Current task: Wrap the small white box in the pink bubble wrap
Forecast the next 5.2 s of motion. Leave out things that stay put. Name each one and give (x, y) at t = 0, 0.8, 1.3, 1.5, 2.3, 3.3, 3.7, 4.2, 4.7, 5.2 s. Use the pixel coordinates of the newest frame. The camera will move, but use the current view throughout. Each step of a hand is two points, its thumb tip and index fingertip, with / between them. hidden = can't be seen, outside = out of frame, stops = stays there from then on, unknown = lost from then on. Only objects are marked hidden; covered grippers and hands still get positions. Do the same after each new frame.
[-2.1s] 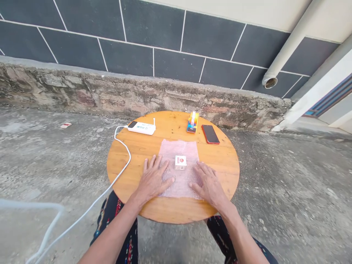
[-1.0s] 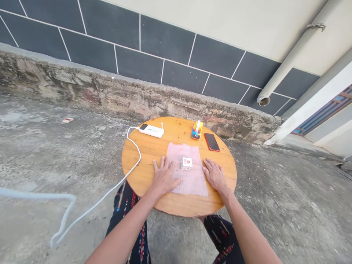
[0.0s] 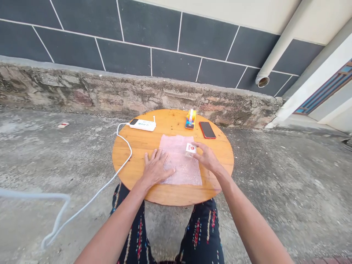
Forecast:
small white box with red logo: (191, 150) (213, 153) stops
left hand: (173, 170)/(167, 154) (173, 170)/(167, 154) (170, 166)/(168, 154) (170, 166)/(168, 154) (174, 164)/(178, 154) (174, 160)/(175, 150) (169, 159)/(169, 149) (171, 154)/(175, 146) (172, 152)/(172, 144) (167, 149)/(170, 143)
right hand: (193, 153)/(191, 144) (182, 176)/(177, 168) (194, 181)/(190, 172) (194, 181)/(190, 171) (191, 163)/(186, 155) (176, 154)/(177, 147) (182, 155)/(183, 147) (183, 152)/(184, 145) (181, 150)/(183, 143) (188, 148)/(186, 142)

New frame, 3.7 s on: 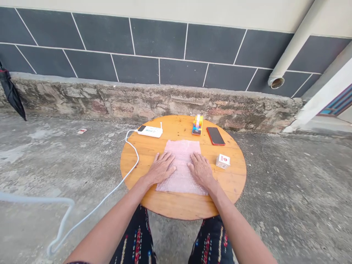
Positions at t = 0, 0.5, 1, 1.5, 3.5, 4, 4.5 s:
left hand: (175, 168)/(175, 157) (177, 162)/(182, 154) (178, 160)/(178, 151) (173, 156)/(176, 151) (110, 221)/(111, 223) unknown
right hand: (189, 163)/(190, 155) (190, 161)/(190, 153) (188, 157)/(190, 150) (195, 155)/(193, 150) (225, 229)/(227, 217) (227, 232)/(231, 223) (261, 224)/(262, 218)

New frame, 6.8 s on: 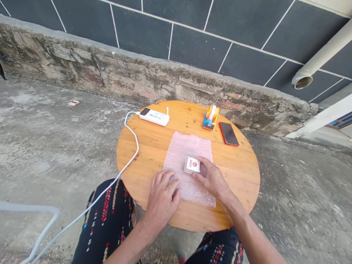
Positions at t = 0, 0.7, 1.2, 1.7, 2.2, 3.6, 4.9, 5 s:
pink bubble wrap sheet: (189, 168) (189, 168) (189, 168) (189, 168) (191, 162) (196, 161) (195, 159) (194, 158)
left hand: (175, 188)/(181, 185) (176, 188)/(181, 185) (175, 188)/(182, 185) (176, 191)/(181, 187) (185, 185)/(191, 185) (193, 168)/(196, 171) (194, 163)/(195, 163) (193, 161)/(195, 161)
right hand: (196, 174)/(195, 159) (202, 176)/(201, 161) (198, 171)/(197, 156) (200, 202)/(196, 205) (209, 191)/(205, 194) (216, 168)/(206, 163) (206, 176)/(198, 172) (200, 172)/(193, 169)

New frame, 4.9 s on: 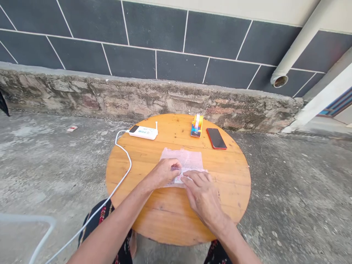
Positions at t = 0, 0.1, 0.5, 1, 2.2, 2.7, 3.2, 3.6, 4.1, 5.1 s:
left hand: (179, 172)/(181, 172) (178, 170)/(181, 170) (149, 183)/(146, 178) (163, 177)/(160, 181) (168, 175)/(166, 177) (173, 172)/(172, 175) (175, 174)/(175, 173) (176, 180)/(179, 177) (176, 183)/(183, 182) (178, 187)/(186, 187)
right hand: (189, 183)/(181, 180) (184, 180)/(178, 178) (184, 179)/(179, 179) (183, 179)/(178, 178) (182, 182)/(178, 179) (180, 182)/(178, 180) (181, 183)/(177, 177) (182, 182)/(179, 168) (184, 182)/(180, 167) (190, 184)/(182, 169)

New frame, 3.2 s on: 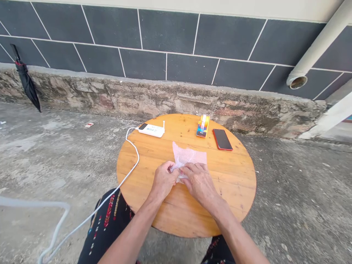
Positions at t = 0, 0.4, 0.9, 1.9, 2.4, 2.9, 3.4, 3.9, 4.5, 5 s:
left hand: (178, 170)/(179, 170) (180, 175)/(182, 173) (179, 178)/(186, 178) (180, 182)/(188, 183) (180, 180)/(187, 183) (179, 180)/(186, 183) (180, 177)/(186, 181) stops
right hand: (184, 179)/(181, 173) (185, 178)/(182, 164) (187, 178)/(183, 163) (192, 181)/(185, 165) (207, 185)/(208, 183) (199, 174)/(199, 179) (197, 174)/(201, 179) (195, 172)/(198, 176) (187, 173)/(186, 170) (193, 175)/(192, 162)

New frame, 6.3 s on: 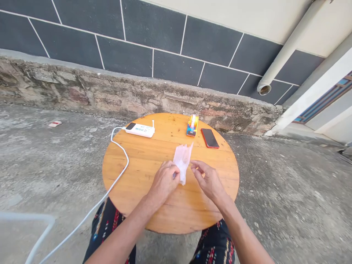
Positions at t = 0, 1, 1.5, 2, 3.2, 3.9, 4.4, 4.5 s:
pink bubble wrap sheet: (182, 163) (180, 164) (181, 163) (182, 164) (181, 172) (178, 178) stops
left hand: (176, 174)/(179, 178) (177, 173)/(180, 177) (176, 172)/(179, 178) (177, 172)/(180, 177) (176, 180)/(181, 180) (173, 202)/(186, 185) (177, 195)/(186, 185) (176, 195)/(185, 187)
right hand: (195, 170)/(189, 162) (183, 159)/(182, 166) (190, 163)/(184, 162) (185, 171)/(180, 168) (184, 189)/(179, 178) (184, 191)/(176, 180) (182, 191)/(177, 180) (183, 187)/(178, 176)

